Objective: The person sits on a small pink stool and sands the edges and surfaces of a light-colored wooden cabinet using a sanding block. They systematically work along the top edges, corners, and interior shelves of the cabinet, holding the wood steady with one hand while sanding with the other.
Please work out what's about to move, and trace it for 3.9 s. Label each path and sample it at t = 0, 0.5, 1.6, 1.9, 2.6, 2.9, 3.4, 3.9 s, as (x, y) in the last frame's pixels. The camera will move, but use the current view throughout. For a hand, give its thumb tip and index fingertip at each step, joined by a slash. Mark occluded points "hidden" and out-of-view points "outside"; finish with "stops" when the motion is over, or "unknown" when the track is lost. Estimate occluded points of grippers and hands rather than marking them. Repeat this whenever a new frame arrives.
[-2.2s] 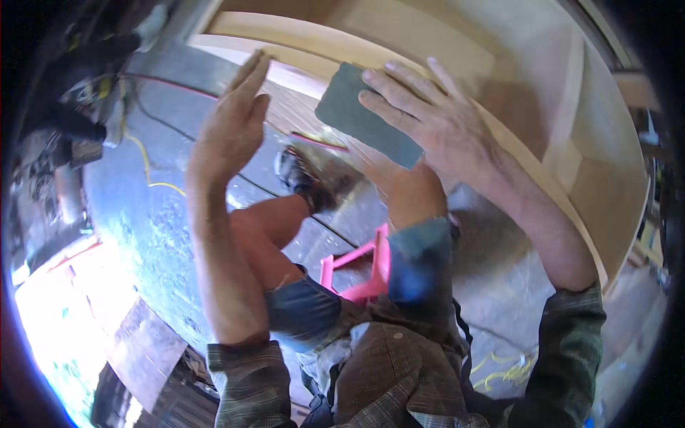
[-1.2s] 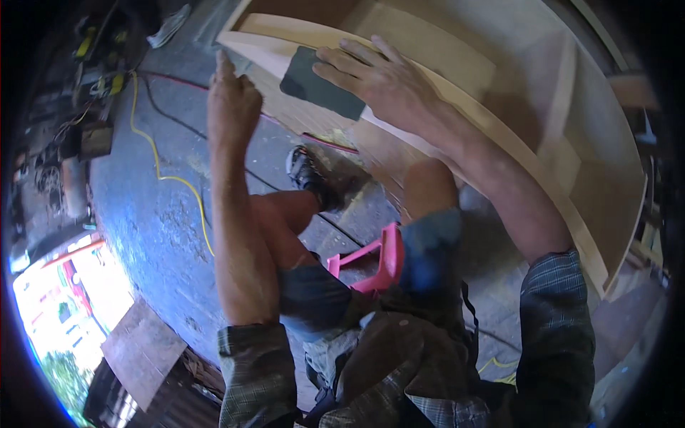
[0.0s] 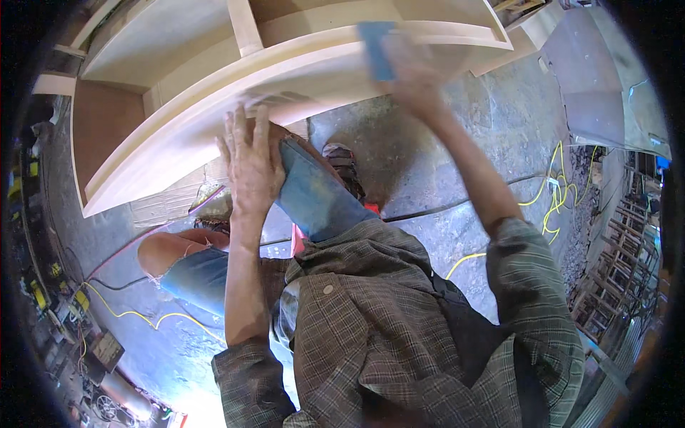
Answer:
blue-gray sandpaper pad: (378, 49) (472, 51) (290, 35) (295, 23) (307, 23) (287, 23) (297, 15) (299, 9)
light wooden cabinet: (257, 70) (257, 70) (265, 64) (243, 68) (228, 62) (253, 61) (254, 63) (267, 63)
left hand: (270, 141)/(264, 106) (193, 187)/(177, 163) (144, 195)/(119, 174) (121, 200)/(104, 196) (88, 197)/(91, 191) (94, 228)/(96, 223) (102, 157)/(96, 152) (258, 34)/(239, 58)
right hand: (399, 68)/(384, 37) (476, 61)/(462, 39) (303, 32)/(298, 19) (302, 29)/(308, 22) (308, 32)/(315, 25) (296, 32)/(296, 22) (302, 23)/(308, 21) (301, 24)/(307, 23)

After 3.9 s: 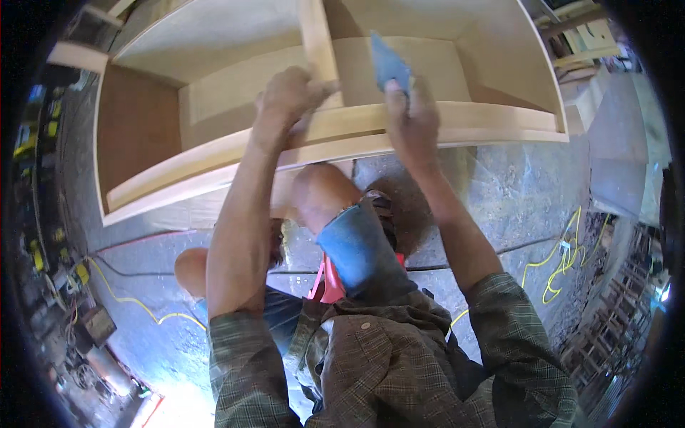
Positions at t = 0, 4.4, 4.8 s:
blue-gray sandpaper pad: (390, 64) hidden (94, 298)
light wooden cabinet: (321, 91) (302, 141) (322, 109)
left hand: (331, 76)/(301, 95) (103, 187)/(105, 182) (99, 311)/(90, 303)
right hand: (389, 88)/(393, 83) (398, 141)/(389, 100) (498, 124)/(505, 101)

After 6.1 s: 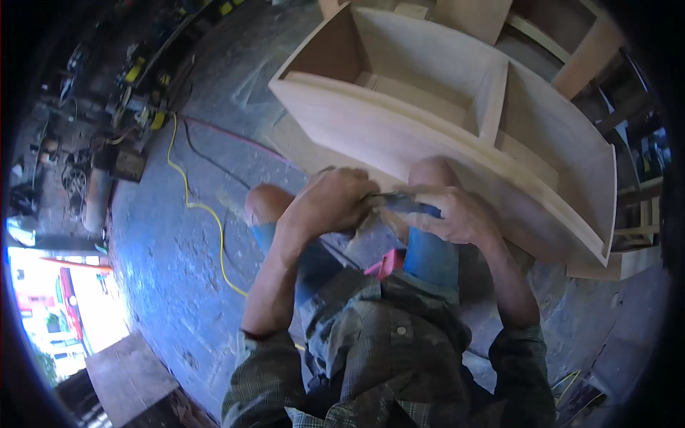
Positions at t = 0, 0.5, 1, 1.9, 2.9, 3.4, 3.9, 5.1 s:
blue-gray sandpaper pad: (405, 203) (450, 105) (489, 143) (495, 161) (484, 162) (368, 93) (355, 68) (427, 40)
light wooden cabinet: (455, 134) (450, 105) (410, 98) (419, 99) (428, 93) (397, 74) (398, 50) (392, 28)
left hand: (377, 205)/(371, 201) (284, 79)/(274, 70) (285, 71)/(277, 83) (288, 94)/(280, 104) (275, 106)/(265, 109) (304, 77)/(300, 82) (339, 28)/(341, 36) (350, 21)/(342, 21)
right hand: (412, 225)/(399, 189) (458, 125)/(457, 82) (487, 153)/(496, 125) (492, 172)/(508, 148) (483, 179)/(501, 147) (353, 100)/(386, 84) (344, 67)/(362, 68) (416, 47)/(431, 38)

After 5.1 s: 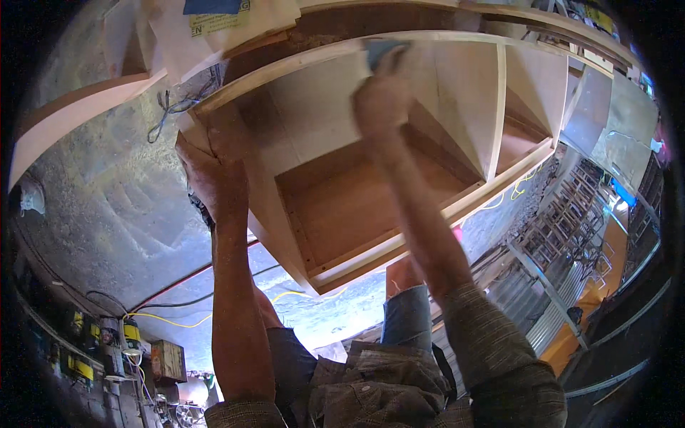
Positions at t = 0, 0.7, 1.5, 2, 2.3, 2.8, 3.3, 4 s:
blue-gray sandpaper pad: (383, 53) (312, 69) (361, 52) (334, 72) (264, 107) (251, 113) (270, 103) (254, 104)
light wooden cabinet: (391, 150) (382, 149) (382, 153) (366, 158) (361, 153) (345, 149) (343, 154) (339, 149)
left hand: (217, 126)/(186, 128) (214, 135)/(186, 131) (214, 131)/(181, 131) (216, 129)/(192, 126) (197, 133)/(196, 121) stops
right hand: (370, 77)/(388, 45) (353, 77)/(371, 32) (323, 81)/(330, 46) (338, 91)/(345, 48) (285, 111)/(247, 94) (261, 129)/(218, 123) (258, 120)/(213, 110) (272, 107)/(230, 103)

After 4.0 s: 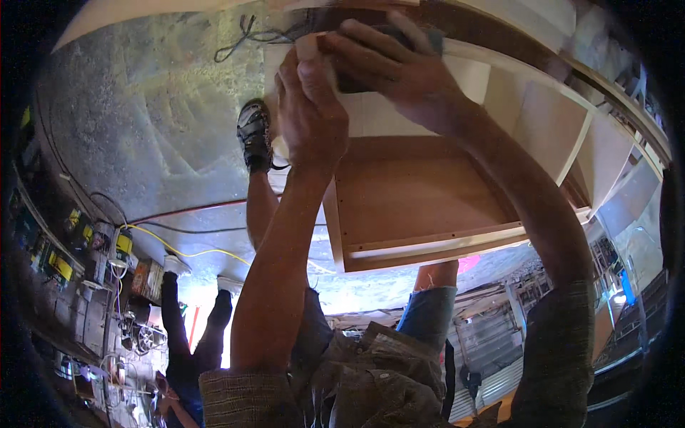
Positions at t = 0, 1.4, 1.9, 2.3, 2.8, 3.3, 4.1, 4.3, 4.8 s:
blue-gray sandpaper pad: (380, 61) (389, 70) (399, 71) (387, 71) (401, 70) (539, 104) (513, 75) (522, 77) (492, 59)
light wooden cabinet: (455, 144) (450, 141) (446, 146) (451, 146) (449, 148) (456, 143) (473, 147) stops
left hand: (318, 64)/(306, 46) (315, 59)/(307, 49) (315, 62)/(307, 48) (314, 61)/(309, 50) (311, 59)/(310, 46) (322, 62)/(304, 49) (304, 58)/(296, 52) stops
right hand: (393, 72)/(358, 48) (393, 77)/(354, 45) (398, 77)/(354, 43) (400, 70)/(353, 48) (395, 71)/(356, 50) (518, 118)/(521, 88) (493, 88)/(514, 52) (495, 85)/(520, 58) (478, 75)/(503, 45)

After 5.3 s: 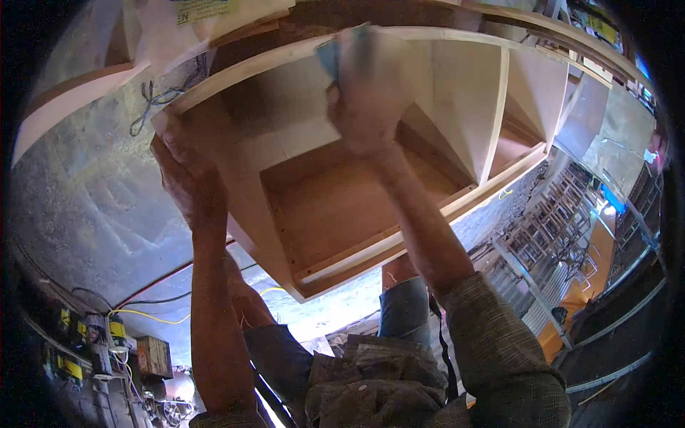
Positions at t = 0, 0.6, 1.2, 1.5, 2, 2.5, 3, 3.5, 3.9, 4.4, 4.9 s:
blue-gray sandpaper pad: (340, 53) (390, 41) (356, 51) (411, 38) (407, 42) (398, 45) (419, 49) (408, 51) (429, 42) (425, 42) (285, 84)
left hand: (168, 131)/(173, 129) (171, 131)/(172, 127) (169, 131)/(172, 128) (170, 132)/(170, 127) (169, 134)/(168, 128) (166, 130)/(169, 125) (166, 133)/(170, 129) (167, 136)/(163, 127) (167, 134)/(165, 128) (163, 136)/(164, 126) (183, 131)/(174, 122)
right hand: (337, 81)/(352, 32) (360, 65)/(373, 25) (356, 70)/(366, 28) (382, 65)/(397, 24) (395, 64)/(403, 26) (407, 58)/(424, 25) (422, 66)/(433, 30) (411, 70)/(419, 32) (414, 65)/(427, 31) (407, 65)/(421, 29) (287, 115)/(283, 73)

